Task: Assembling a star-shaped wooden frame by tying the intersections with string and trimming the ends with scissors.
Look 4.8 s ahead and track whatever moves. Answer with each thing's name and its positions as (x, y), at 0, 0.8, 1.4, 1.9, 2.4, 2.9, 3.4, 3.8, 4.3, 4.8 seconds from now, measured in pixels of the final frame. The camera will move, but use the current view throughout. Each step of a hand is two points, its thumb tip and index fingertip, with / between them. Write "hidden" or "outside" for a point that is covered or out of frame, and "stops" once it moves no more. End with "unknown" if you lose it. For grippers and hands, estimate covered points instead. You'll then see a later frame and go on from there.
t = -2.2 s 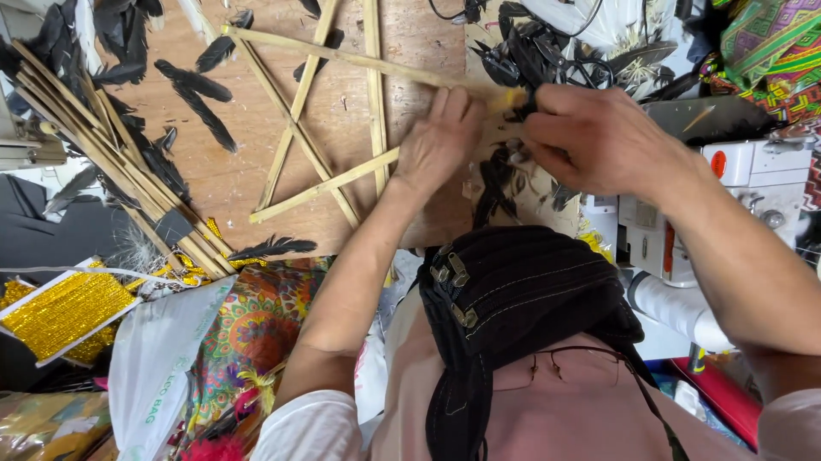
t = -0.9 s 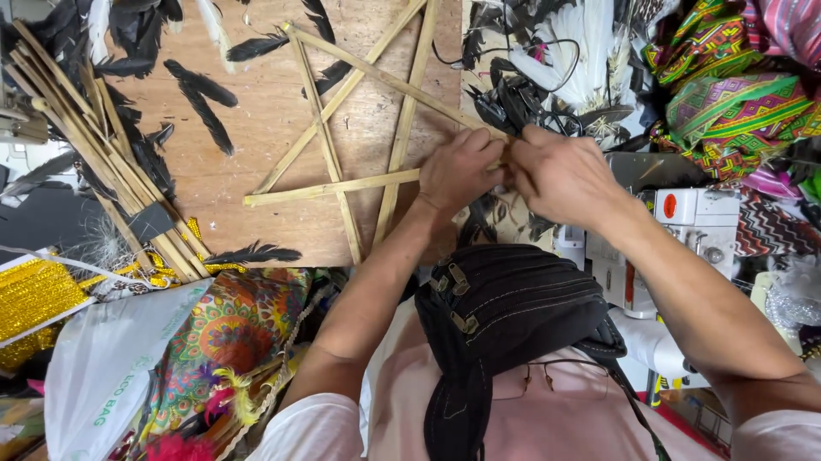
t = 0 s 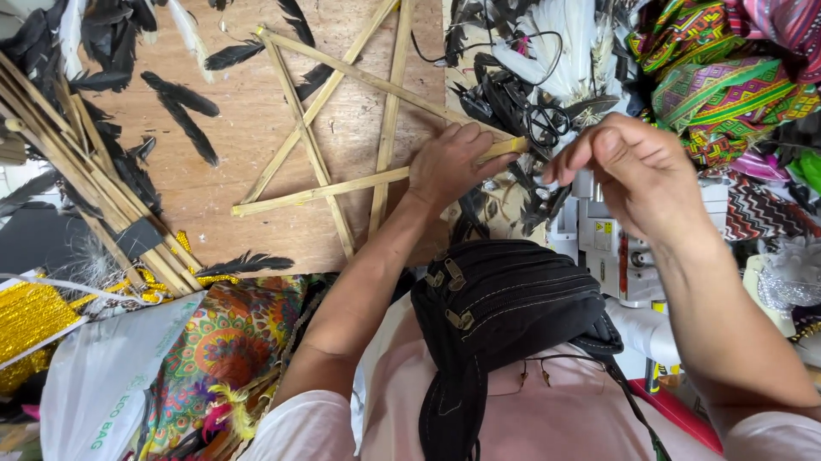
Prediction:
star-shaped bamboo frame: (349, 131) (350, 129) (349, 133) (337, 118) (333, 103) (326, 101) (310, 117) (312, 125) (309, 128) (309, 111)
left hand: (510, 159)/(488, 147) (494, 160)/(498, 145) (516, 179)/(488, 165) (507, 126)/(497, 84) (495, 82)/(483, 43) (499, 80)/(482, 36) (485, 82)/(472, 55) (488, 109)/(476, 78) (491, 116)/(481, 86) (486, 77)/(477, 26)
right hand: (600, 136)/(579, 164) (505, 196)/(507, 203) (527, 149)/(517, 150) (518, 222)/(512, 225) (555, 248)/(535, 252) (561, 237)/(563, 237) (504, 167)/(483, 174) (475, 109)/(447, 38) (500, 85)/(479, 72) (513, 167)/(507, 183)

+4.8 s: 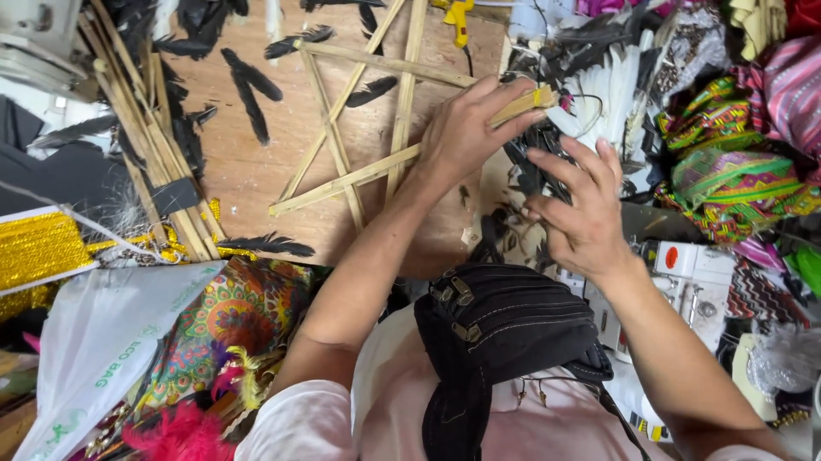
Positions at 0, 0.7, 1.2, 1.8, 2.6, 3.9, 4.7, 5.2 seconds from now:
star-shaped bamboo frame: (368, 118) (377, 131) (384, 133) (384, 153) (390, 98) (407, 92) (418, 116) (427, 124)
left hand: (533, 121)/(531, 78) (538, 152)/(535, 121) (535, 200)/(526, 170) (526, 232)/(524, 210) (546, 110)/(548, 79) (562, 114)/(572, 80) (568, 180)/(563, 163) (568, 197)/(572, 175)
right hand: (543, 202)/(534, 216) (487, 222)/(475, 232) (544, 151)/(517, 164) unknown

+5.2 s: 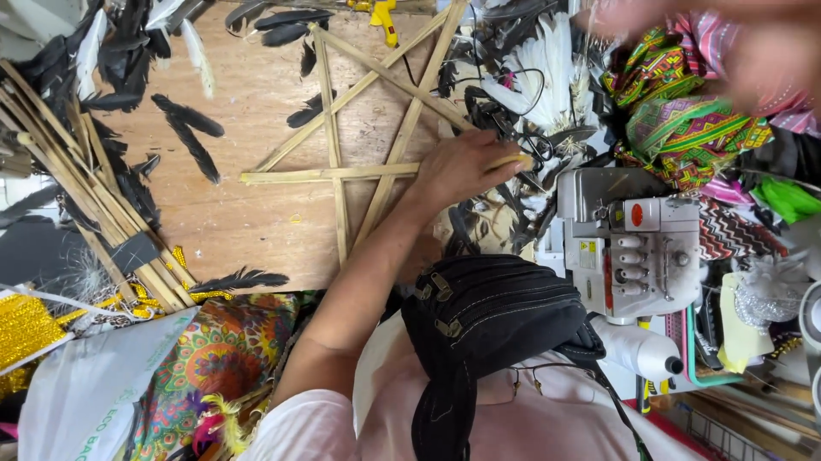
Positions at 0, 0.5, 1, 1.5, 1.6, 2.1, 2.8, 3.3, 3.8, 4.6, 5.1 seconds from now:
star-shaped bamboo frame: (368, 125) (340, 142) (336, 97) (364, 113) (374, 115) (387, 146) (343, 114) (359, 139) (331, 127) (337, 144) (353, 173)
left hand: (520, 170)/(522, 148) (475, 189)/(485, 177) (456, 40)/(456, 1) (509, 44)/(510, 2) (524, 74)/(523, 36) (527, 186)/(536, 155) (460, 30)/outside (502, 148)/(505, 121) (482, 146)/(485, 117) (485, 186)/(486, 170) (483, 247)/(483, 233)

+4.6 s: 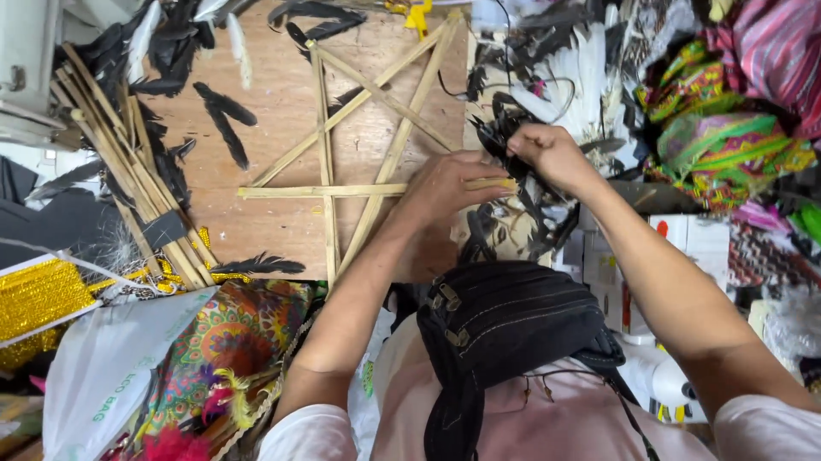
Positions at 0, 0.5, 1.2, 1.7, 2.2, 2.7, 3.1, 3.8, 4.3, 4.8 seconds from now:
star-shaped bamboo frame: (362, 141) (375, 171) (339, 144) (344, 138) (342, 140) (338, 146) (336, 150) (341, 149) (348, 143) (351, 137)
left hand: (505, 192)/(508, 177) (499, 254)/(501, 239) (457, 188)/(462, 191) (459, 172)/(455, 184) (460, 165)/(455, 180) (447, 171)/(445, 180) (435, 176)/(441, 171) (434, 194)/(443, 196) (444, 194)/(452, 196) (455, 192)/(460, 193)

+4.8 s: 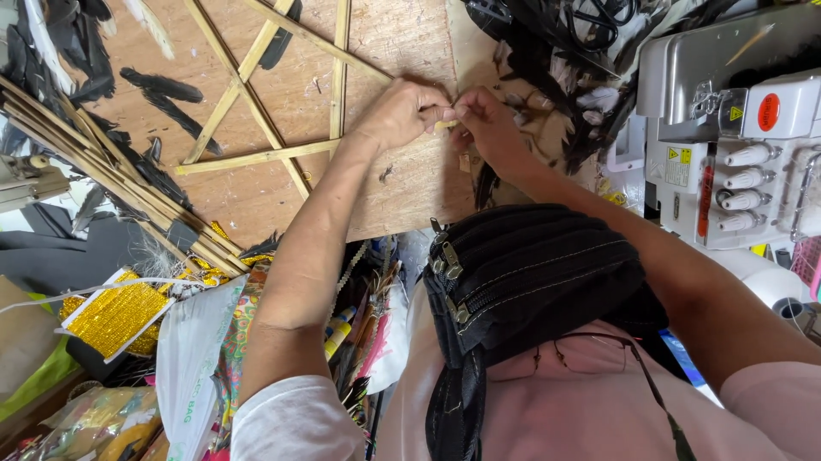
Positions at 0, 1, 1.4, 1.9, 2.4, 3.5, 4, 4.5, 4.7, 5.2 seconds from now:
star-shaped bamboo frame: (293, 92) (293, 94) (291, 98) (283, 117) (345, 86) (366, 70) (355, 64) (368, 43) stops
thin string: hidden hidden hidden hidden hidden (356, 186) (311, 176) (317, 186) (299, 204) (328, 177)
left hand: (445, 119)/(453, 116) (431, 132)/(436, 129) (432, 120)/(436, 113) (366, 142)/(362, 162) (383, 150)/(362, 127) (363, 181)/(366, 180) (317, 185)/(335, 181) (222, 246)/(240, 235) (235, 228)/(260, 207) (330, 176)/(334, 182)
right hand: (456, 109)/(457, 116) (454, 109)/(455, 114) (454, 115)/(453, 122) (436, 167)/(443, 178) (426, 222)/(433, 225) (351, 173)/(340, 180) (334, 159)/(326, 166) (329, 152)/(319, 163) (334, 161)/(325, 170) (336, 166)/(327, 175)

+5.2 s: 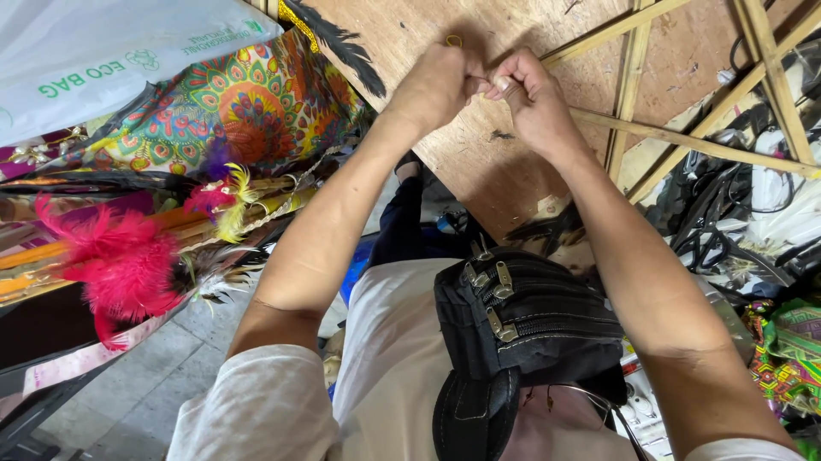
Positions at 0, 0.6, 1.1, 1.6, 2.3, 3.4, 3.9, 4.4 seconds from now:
star-shaped bamboo frame: (693, 77) (699, 71) (689, 68) (686, 74) (680, 77) (666, 90) (675, 80) (673, 78)
thin string: (488, 85) (517, 81) (512, 79) (511, 84) (510, 91) hidden hidden hidden
left hand: (488, 86)/(483, 94) (510, 83)/(518, 76) (496, 73)/(503, 78) (492, 102)/(493, 92) (506, 107)/(511, 99) (483, 112)/(485, 111) (487, 108)/(492, 104) (477, 108)/(485, 116)
right hand: (504, 88)/(495, 85) (529, 56)/(525, 60) (541, 67)/(537, 60) (500, 110)/(488, 69) (520, 63)/(520, 67) (488, 116)/(479, 112) (507, 70)/(508, 54) (486, 119)/(477, 84)

